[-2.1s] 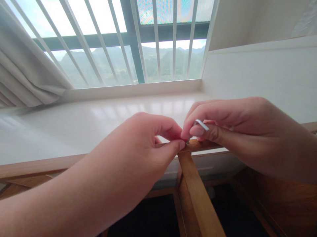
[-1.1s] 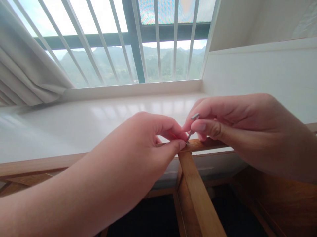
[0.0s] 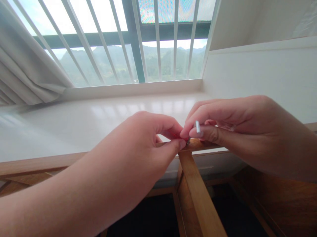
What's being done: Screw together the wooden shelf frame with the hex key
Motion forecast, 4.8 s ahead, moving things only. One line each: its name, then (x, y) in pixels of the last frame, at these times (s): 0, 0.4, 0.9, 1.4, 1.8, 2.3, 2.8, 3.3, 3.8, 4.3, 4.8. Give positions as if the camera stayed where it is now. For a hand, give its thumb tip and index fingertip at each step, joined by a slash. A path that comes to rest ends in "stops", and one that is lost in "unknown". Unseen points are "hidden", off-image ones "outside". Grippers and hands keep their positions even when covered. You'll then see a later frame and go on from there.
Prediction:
left hand: (187, 142)/(187, 152) (187, 140)/(189, 151) (187, 140)/(189, 151) (184, 142)/(186, 152) (186, 142)/(187, 154) (187, 143)/(187, 152) (189, 143)/(188, 155) (188, 144)/(189, 154) (187, 144)/(189, 153) (191, 147)/(191, 160) (186, 145)/(186, 155)
right hand: (189, 138)/(187, 145) (185, 141)/(192, 144) (188, 140)/(193, 143) (192, 135)/(189, 145) (190, 133)/(191, 147) (191, 133)/(192, 148) (190, 133)/(190, 148) (188, 141)/(195, 152) (188, 148)/(197, 151) (183, 148)/(200, 151) (189, 144)/(190, 148)

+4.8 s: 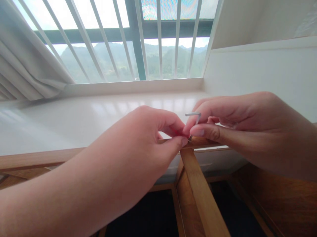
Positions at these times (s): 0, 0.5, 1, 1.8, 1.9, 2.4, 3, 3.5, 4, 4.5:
silver L-shaped hex key: (199, 117) (199, 120) (201, 118) (200, 123) (200, 123) (209, 123) (203, 120) (202, 119) (216, 116) (214, 117)
left hand: (186, 139)/(187, 148) (188, 139)/(189, 149) (198, 142)/(194, 154) (190, 139)/(192, 153) (188, 137)/(190, 148) (191, 143)/(190, 145) (190, 141)/(192, 148) (190, 141)/(191, 150) (189, 142)/(190, 147) (187, 140)/(192, 151)
right hand: (190, 136)/(190, 141) (187, 139)/(195, 148) (185, 143)/(204, 147) (188, 145)/(192, 146) (188, 145)/(190, 145) (193, 144)/(190, 145) (190, 149)/(201, 150) (190, 147)/(200, 149) (195, 139)/(192, 136) (192, 141)/(194, 142)

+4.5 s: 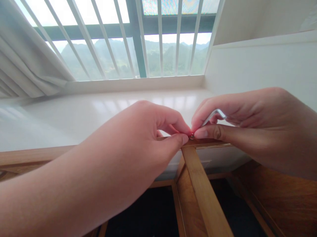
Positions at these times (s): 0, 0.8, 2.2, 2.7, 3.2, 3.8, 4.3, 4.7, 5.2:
silver L-shaped hex key: (215, 113) (202, 115) (182, 113) (198, 112) (202, 114) (201, 119) (197, 115) stops
left hand: (187, 137)/(191, 148) (182, 136)/(188, 145) (181, 142)/(187, 147) (181, 140)/(187, 147) (182, 141)/(188, 151) (180, 141)/(186, 150) (185, 142)/(186, 152) stops
right hand: (191, 137)/(194, 139) (184, 139)/(190, 142) (182, 135)/(187, 142) (189, 133)/(188, 126) (187, 133)/(187, 134) (186, 134)/(188, 139) (182, 138)/(192, 139) (181, 138)/(194, 140) (184, 137)/(191, 139)

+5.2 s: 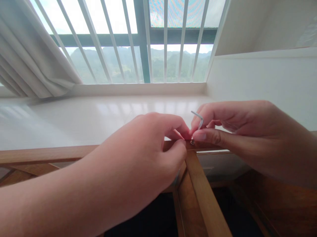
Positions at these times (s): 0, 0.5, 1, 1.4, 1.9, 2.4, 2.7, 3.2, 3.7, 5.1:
silver L-shaped hex key: (201, 120) (201, 119) (204, 123) (198, 123) (198, 121) (203, 122) (201, 127) (197, 121) (195, 127) (192, 133)
left hand: (188, 145)/(190, 154) (189, 146)/(190, 155) (186, 148)/(188, 155) (190, 145)/(188, 157) (189, 148)/(190, 155) (187, 147)/(189, 155) (189, 147)/(188, 157) (187, 144)/(187, 155) (185, 144)/(184, 160) (185, 148)/(189, 157)
right hand: (190, 140)/(195, 142) (192, 134)/(195, 140) (191, 137)/(191, 146) (186, 143)/(195, 145) (185, 141)/(198, 144) (188, 141)/(195, 146) (186, 141)/(194, 146) (183, 141)/(198, 147) (191, 135)/(188, 132) (192, 135)/(190, 137)

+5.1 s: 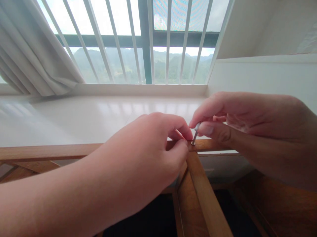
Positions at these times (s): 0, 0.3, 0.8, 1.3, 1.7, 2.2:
silver L-shaped hex key: (196, 131) (197, 134) (199, 135) stops
left hand: (188, 146)/(192, 154) (191, 143)/(192, 155) (191, 148)/(194, 157) (195, 149)/(196, 159) (193, 146)/(195, 157) (193, 143)/(193, 157)
right hand: (196, 132)/(194, 135) (191, 128)/(209, 139) (186, 125)/(213, 141) (194, 126)/(189, 128) (194, 128)/(189, 133) (189, 124)/(208, 141)

